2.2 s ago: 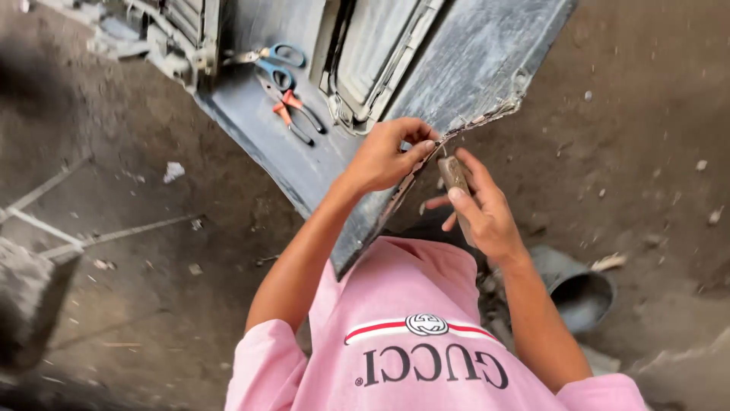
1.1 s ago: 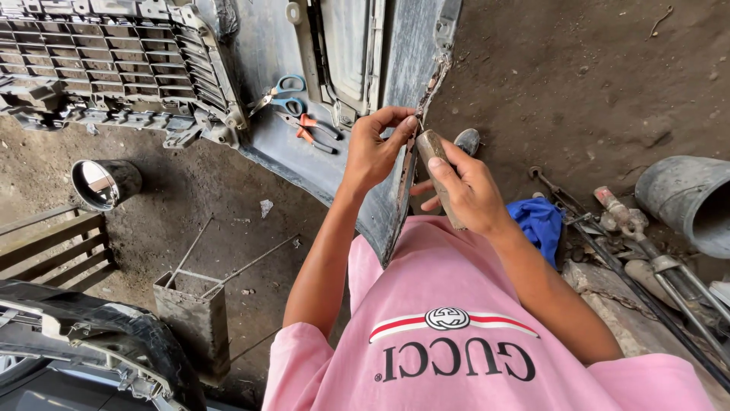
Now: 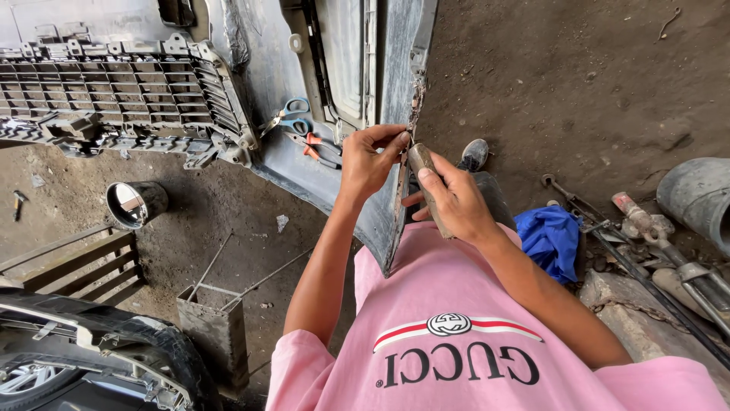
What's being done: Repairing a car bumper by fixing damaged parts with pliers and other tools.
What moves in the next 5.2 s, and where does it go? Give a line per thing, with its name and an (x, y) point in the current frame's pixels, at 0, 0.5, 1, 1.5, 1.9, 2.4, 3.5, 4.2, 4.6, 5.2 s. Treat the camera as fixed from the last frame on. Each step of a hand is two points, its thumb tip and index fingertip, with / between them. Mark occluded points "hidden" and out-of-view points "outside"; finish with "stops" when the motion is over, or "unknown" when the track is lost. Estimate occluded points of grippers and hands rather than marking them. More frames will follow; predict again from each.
wooden-handled awl: (428, 183) (424, 175) (417, 170) (419, 173) (421, 188) (418, 146) (435, 165) (446, 170) (426, 166) (435, 176)
thin broken bumper edge strip: (407, 148) (405, 143) (405, 141) (405, 138) (409, 136) (411, 136) (415, 139) (412, 133) (408, 137) (404, 143)
right hand: (423, 171)/(413, 150) (418, 168)/(413, 146) (411, 166)/(411, 147) (411, 161)/(414, 173) (413, 157)/(405, 172) (411, 153)/(433, 158) (413, 148)/(427, 159) (420, 135)/(414, 155) (404, 160)/(418, 150) (429, 163)/(423, 167)

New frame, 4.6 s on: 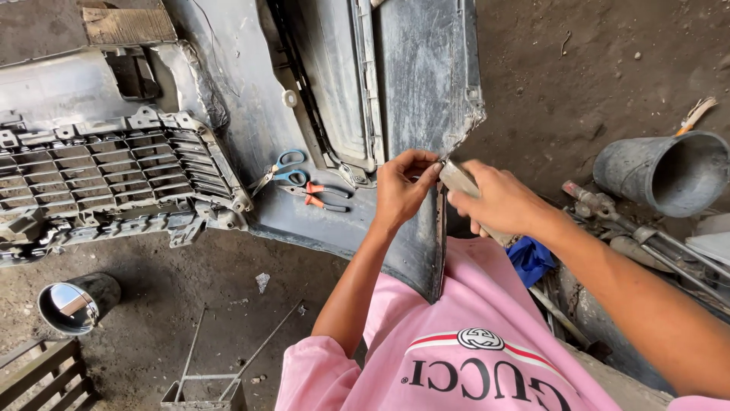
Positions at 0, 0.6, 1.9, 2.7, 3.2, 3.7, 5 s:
wooden-handled awl: (470, 194) (480, 203) (395, 234) (343, 235) stops
thin broken bumper edge strip: (441, 171) (443, 178) (429, 188) stops
left hand: (438, 167)/(436, 158) (438, 166)/(438, 157) (381, 205)/(375, 192) (272, 193)/(268, 189) (317, 297)/(321, 291) (385, 377)/(391, 357) (475, 289)/(465, 281)
right hand: (454, 192)/(460, 181) (480, 191)/(468, 196) (405, 256)/(401, 227) (358, 252)/(354, 235) (340, 306)/(321, 289) (506, 339)/(487, 321) (526, 246)/(506, 241)

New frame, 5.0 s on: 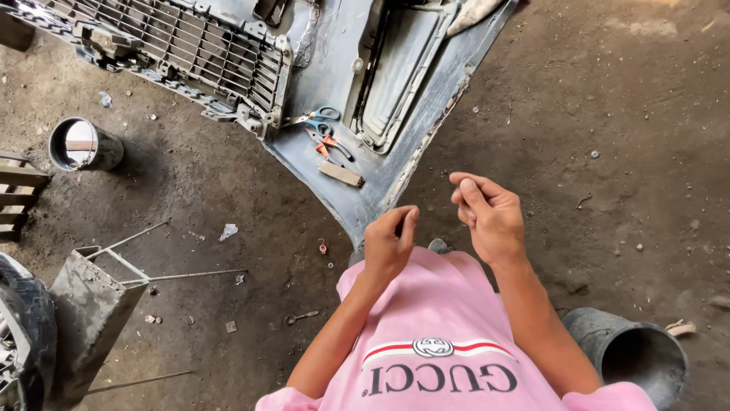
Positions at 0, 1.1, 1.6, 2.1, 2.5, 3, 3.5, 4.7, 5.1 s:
thin broken bumper edge strip: (422, 146) (425, 142) (429, 139) (429, 138) (427, 138) (418, 129) (407, 127) (404, 131) (407, 134)
left hand: (413, 213)/(410, 206) (425, 136)/(426, 133) (427, 134)/(427, 132) (423, 128)/(426, 131) (421, 127)/(425, 132) (416, 122)/(424, 131) (412, 128)/(411, 128) (396, 133)/(405, 134) (400, 137)/(407, 136)
right hand: (470, 185)/(457, 178) (443, 144)/(441, 142) (450, 137)/(446, 138) (444, 136)/(444, 134) (435, 140)/(437, 138) (433, 135)/(434, 134) (434, 129)/(441, 116) (414, 129)/(418, 123) (415, 131)/(419, 126)

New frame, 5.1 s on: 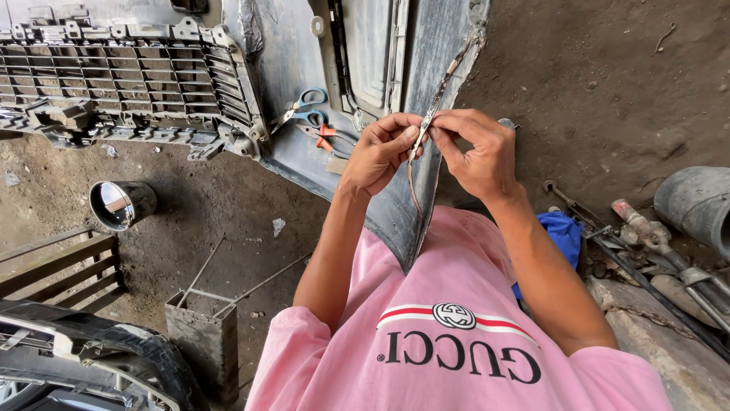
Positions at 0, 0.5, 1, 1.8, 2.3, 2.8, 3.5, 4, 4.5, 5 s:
thin broken bumper edge strip: (422, 130) (424, 128) (425, 124) (425, 126) (424, 126) (423, 126) (434, 121) stops
left hand: (413, 130)/(421, 122) (414, 128)/(423, 121) (412, 125)/(422, 120) (413, 126)/(425, 122) (415, 126)/(423, 118) (422, 119)/(426, 107) (424, 122)/(431, 111) (418, 127)/(422, 118) (408, 134)/(409, 122) (409, 133)/(416, 119)
right hand: (432, 127)/(435, 119) (435, 125)/(438, 117) (437, 124)/(440, 117) (437, 125)/(440, 116) (438, 120)/(439, 113) (435, 120)/(439, 113) (450, 128)/(452, 117) (460, 122)/(461, 114) (464, 116)/(465, 110) (466, 114)/(467, 109)

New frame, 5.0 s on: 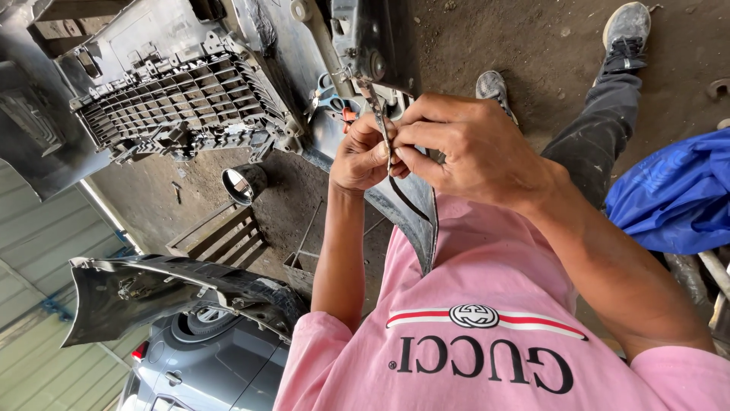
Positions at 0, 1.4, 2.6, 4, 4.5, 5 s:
thin broken bumper edge strip: (387, 143) (401, 131) (415, 126) (417, 125) (420, 126) (422, 121)
left hand: (382, 152)/(387, 133) (394, 122)/(409, 108) (411, 120)/(416, 111) (412, 119)/(408, 99) (418, 113)/(413, 100) (421, 111)/(414, 100)
right hand: (402, 152)/(404, 145) (407, 135)/(414, 115) (424, 129)/(426, 109) (430, 118)/(431, 110) (436, 119)/(432, 112) (431, 112)/(444, 105)

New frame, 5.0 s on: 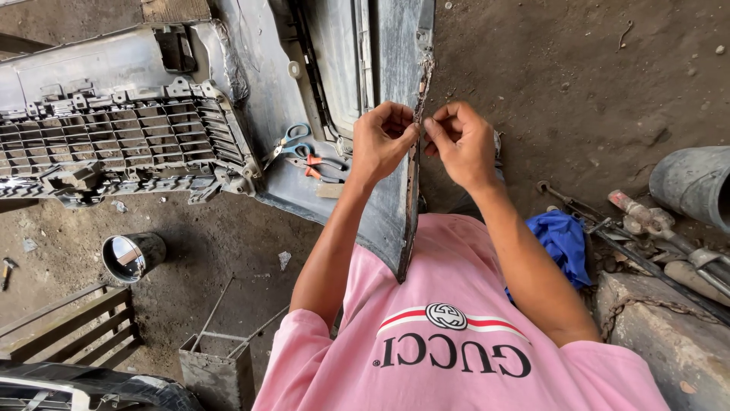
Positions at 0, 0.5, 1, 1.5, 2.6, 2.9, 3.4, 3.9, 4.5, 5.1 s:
left hand: (416, 124)/(409, 119) (416, 124)/(409, 118) (414, 124)/(409, 118) (416, 123)/(409, 118) (420, 146)/(413, 129) (421, 139)/(416, 126) (420, 144)/(417, 133) (411, 151)/(415, 121) (409, 146)/(412, 119) (406, 146)/(412, 124)
right hand: (427, 121)/(434, 120) (427, 130)/(428, 121) (426, 130)/(424, 121) (425, 125)/(432, 127) (425, 120)/(426, 133) (425, 120)/(425, 133) (424, 122)/(426, 134) (425, 125)/(424, 134) (428, 129)/(426, 119) (422, 133)/(424, 122)

